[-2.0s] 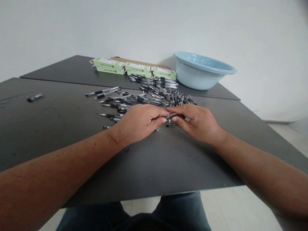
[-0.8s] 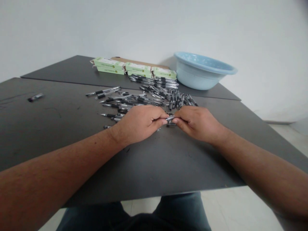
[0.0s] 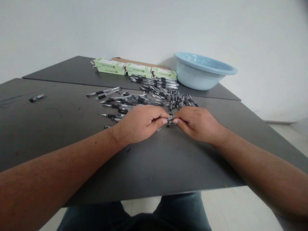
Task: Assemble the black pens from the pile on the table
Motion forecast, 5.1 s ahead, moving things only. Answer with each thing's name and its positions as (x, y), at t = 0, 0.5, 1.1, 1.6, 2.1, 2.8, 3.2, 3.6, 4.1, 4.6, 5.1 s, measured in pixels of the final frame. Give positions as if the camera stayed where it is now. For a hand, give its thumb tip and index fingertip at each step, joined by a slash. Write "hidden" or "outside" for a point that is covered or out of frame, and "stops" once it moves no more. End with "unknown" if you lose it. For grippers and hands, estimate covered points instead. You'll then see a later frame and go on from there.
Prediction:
clear pen cap with black clip: (171, 118) (171, 119) (171, 119) (173, 117) (173, 119) (173, 120) (173, 120) (172, 121) (169, 121) (173, 121) (196, 117)
left hand: (166, 120)/(168, 120) (166, 120)/(167, 121) (166, 121)/(168, 120) (165, 120)/(172, 115) (166, 122)/(172, 118) (169, 124)/(169, 122) (167, 121)/(171, 120) (167, 124)/(168, 122) (169, 126)/(169, 123) (167, 121)/(171, 120) (160, 115)/(162, 116)
right hand: (173, 121)/(175, 122) (173, 122)/(175, 124) (174, 123)/(175, 125) (177, 119)/(175, 119) (176, 120)/(175, 119) (175, 123)/(176, 123) (176, 123)/(176, 124) (174, 124)/(175, 126) (172, 125)/(175, 128) (177, 123)/(178, 126) (198, 119)/(204, 123)

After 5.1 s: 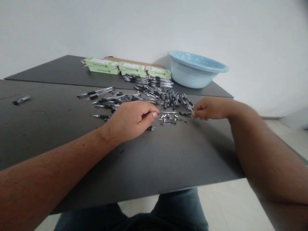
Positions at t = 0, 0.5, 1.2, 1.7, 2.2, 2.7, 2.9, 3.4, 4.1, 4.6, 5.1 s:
clear pen barrel with black grip: hidden hidden hidden hidden hidden hidden hidden hidden hidden (161, 111) (167, 106)
left hand: (154, 115)/(157, 115) (151, 110)/(153, 110) (149, 109)/(152, 107) (142, 115)/(145, 114) (128, 130)/(131, 131) (129, 133)/(135, 136) (130, 134)/(136, 136) (157, 132)/(164, 127) (149, 108)/(149, 106) (150, 110)/(152, 108) (151, 111)/(153, 108)
right hand: (192, 117)/(198, 120) (190, 120)/(199, 123) (185, 106)/(184, 106) (180, 110)/(177, 109) (180, 110)/(177, 109) (179, 110)/(177, 109) (179, 110)/(176, 109) (173, 120)/(167, 120) (177, 107)/(172, 107) (169, 112)/(161, 107) (170, 110)/(165, 110)

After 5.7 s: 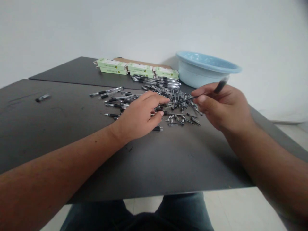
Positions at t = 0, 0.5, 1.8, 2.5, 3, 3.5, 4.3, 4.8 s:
clear pen barrel with black grip: (220, 87) (192, 101) (177, 110) (175, 112) stops
thin black ink refill: (188, 99) (174, 113) (149, 93) (155, 103) (162, 109) hidden hidden hidden
left hand: (160, 112)/(169, 102) (169, 121)/(166, 126) (149, 90)/(145, 88) (163, 108)/(162, 105) (164, 112)/(162, 108) (161, 114)/(160, 115) stops
right hand: (195, 98)/(192, 95) (177, 111)/(173, 110) (178, 112)/(174, 112) (177, 113)/(173, 114) (177, 114)/(173, 114) (176, 119)/(175, 115) (178, 117)/(175, 113) (177, 116)/(177, 115)

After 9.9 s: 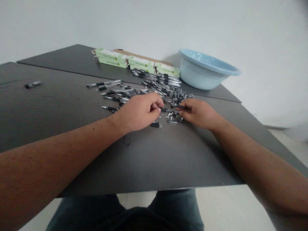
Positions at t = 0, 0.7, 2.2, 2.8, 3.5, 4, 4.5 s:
clear pen barrel with black grip: (184, 108) (179, 114) (184, 107) (180, 112) (181, 109) (177, 108) (177, 109)
small silver pen tip: hidden hidden (174, 113) (169, 119) (165, 106) (162, 103) (162, 105)
left hand: (158, 111)/(161, 108) (158, 110)/(161, 108) (158, 109)/(160, 109) (168, 120)/(172, 122) (163, 106)/(163, 106) (161, 103)/(159, 102) (161, 106)/(160, 104)
right hand: (181, 113)/(178, 112) (174, 118)/(171, 116) (177, 112)/(176, 112) (168, 123)/(174, 123) (173, 114)/(174, 112) (179, 109)/(177, 111) (178, 110)/(175, 111)

